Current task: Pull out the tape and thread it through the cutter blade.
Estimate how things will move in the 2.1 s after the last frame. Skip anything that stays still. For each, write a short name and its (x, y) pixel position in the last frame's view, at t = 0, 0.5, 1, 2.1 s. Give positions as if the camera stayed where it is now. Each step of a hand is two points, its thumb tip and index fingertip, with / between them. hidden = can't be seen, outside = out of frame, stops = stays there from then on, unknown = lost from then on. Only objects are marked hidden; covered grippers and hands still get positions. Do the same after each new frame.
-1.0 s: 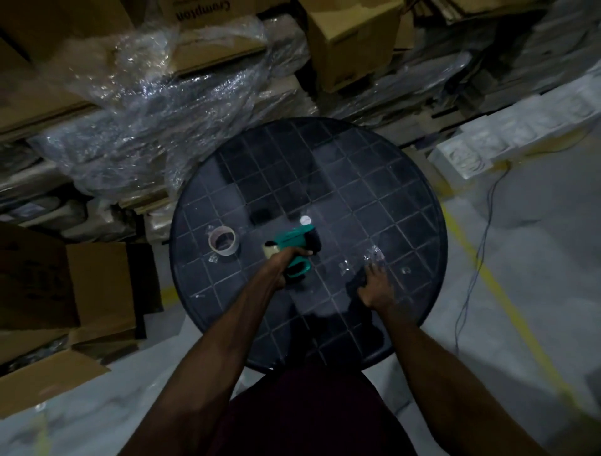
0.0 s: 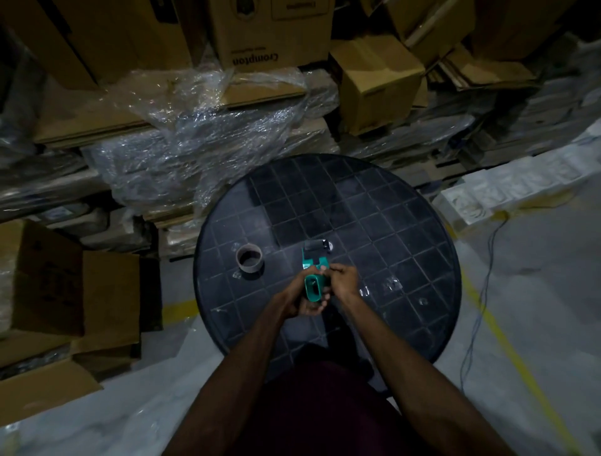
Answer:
left hand: (326, 269)/(330, 290) (318, 285)/(318, 282) (316, 280)/(315, 281) (301, 287)/(304, 293)
right hand: (322, 272)/(321, 273) (319, 270)/(320, 264) (321, 280)/(320, 271) (315, 286)/(313, 280)

